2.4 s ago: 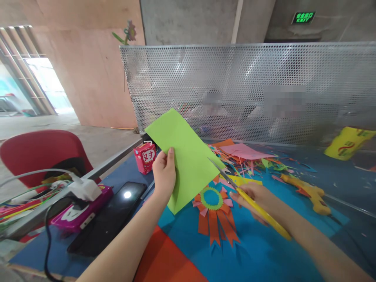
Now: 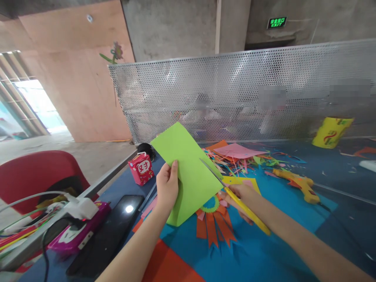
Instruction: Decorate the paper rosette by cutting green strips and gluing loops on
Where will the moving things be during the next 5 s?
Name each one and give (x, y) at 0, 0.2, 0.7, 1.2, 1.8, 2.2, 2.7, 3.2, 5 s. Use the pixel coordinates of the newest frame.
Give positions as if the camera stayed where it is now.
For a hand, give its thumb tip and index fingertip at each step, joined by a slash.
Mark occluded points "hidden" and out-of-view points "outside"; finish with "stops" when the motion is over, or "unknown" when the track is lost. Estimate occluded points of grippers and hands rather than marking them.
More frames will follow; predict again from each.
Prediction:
green paper sheet: (186, 171) (190, 172) (189, 172) (194, 175) (197, 177) (197, 177) (199, 181) (207, 186) (215, 199)
left hand: (177, 162)/(174, 176) (180, 163)/(180, 175) (180, 163)/(181, 173) (185, 165)/(189, 169) (189, 166)/(194, 170) (190, 166)/(194, 172) (191, 166)/(196, 168) (198, 170)/(197, 180) (208, 178)/(210, 182)

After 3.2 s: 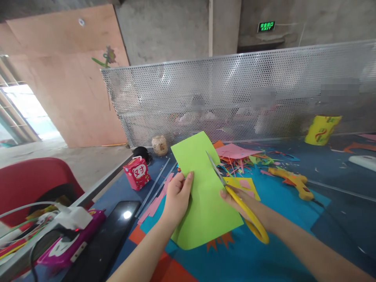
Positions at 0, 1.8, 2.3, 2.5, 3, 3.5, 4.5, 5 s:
green paper sheet: (203, 190) (210, 202) (213, 205) (212, 207) (189, 195) (177, 207) (177, 250) (177, 250)
yellow-handled scissors: (231, 190) hidden (237, 183) (235, 182) (240, 175) (235, 196) (237, 171) (257, 171)
green paper strip: hidden hidden hidden hidden (218, 147) (198, 166) (238, 161) (253, 157)
left hand: (194, 173)/(194, 183) (204, 180)/(207, 184) (209, 184)/(211, 187) (208, 184)/(210, 186) (190, 176)/(186, 186) (176, 188)/(169, 186) unknown

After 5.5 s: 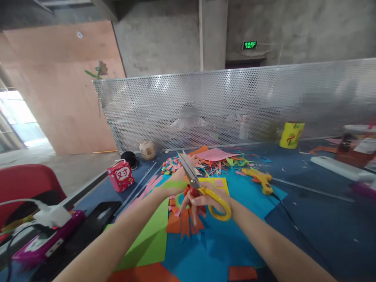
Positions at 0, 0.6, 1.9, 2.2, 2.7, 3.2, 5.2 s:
yellow-handled scissors: (201, 189) (208, 175) (204, 178) (211, 171) (224, 161) (213, 168) (200, 200)
green paper strip: (176, 185) (184, 187) (164, 177) (167, 181) (190, 179) (187, 211) (159, 174)
right hand: (191, 200)/(195, 202) (198, 174)/(192, 185) (190, 187)/(200, 180) (194, 180)/(203, 175) (206, 166)/(214, 165) (195, 177)/(204, 174) (190, 210)/(190, 205)

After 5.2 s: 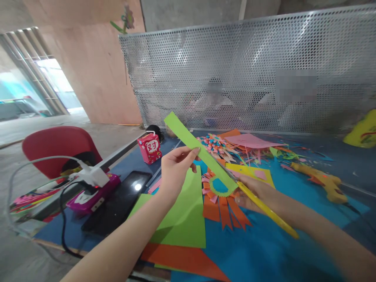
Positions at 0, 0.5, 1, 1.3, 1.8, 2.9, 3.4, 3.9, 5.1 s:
green paper strip: (200, 151) (199, 152) (200, 152) (199, 151) (199, 152) (200, 153) (200, 153) (201, 153) (206, 156)
left hand: (199, 150)/(198, 153) (199, 151)/(198, 154) (196, 148)/(195, 152) (196, 148)/(196, 153) (197, 149)/(196, 153) (197, 149)/(196, 154) (200, 150)/(198, 154) (201, 152)/(199, 155) (207, 156)/(199, 159)

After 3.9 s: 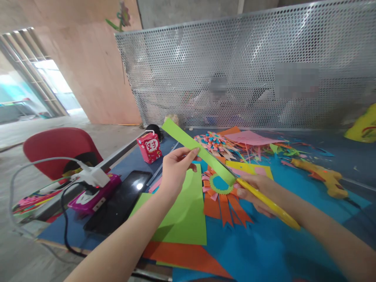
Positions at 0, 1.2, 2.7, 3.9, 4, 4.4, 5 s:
green paper strip: (200, 151) (205, 154) (214, 161) (216, 161) (217, 161) (221, 164) (223, 167)
left hand: (200, 150)/(198, 154) (206, 154)/(198, 157) (211, 156)/(209, 164) (219, 161)/(214, 169) (220, 162)/(215, 170) (221, 164)/(217, 172) (226, 169)/(220, 176)

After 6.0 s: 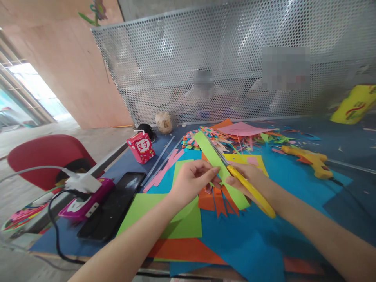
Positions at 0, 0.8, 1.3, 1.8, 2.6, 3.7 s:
yellow-handled scissors: (234, 172) (235, 166) (248, 150) (260, 145) (249, 155) (241, 173)
green paper strip: (220, 168) (223, 174) (209, 161) (217, 167) (198, 151) (183, 140)
left hand: (223, 169)/(217, 177) (223, 169)/(217, 177) (211, 160)/(206, 164) (207, 165)/(213, 166) (219, 167)/(221, 173) (187, 145)/(185, 149)
right hand: (219, 179)/(225, 182) (221, 168)/(235, 177) (235, 152)/(243, 157) (238, 152)/(246, 151) (228, 166)/(235, 160) (228, 179)/(232, 179)

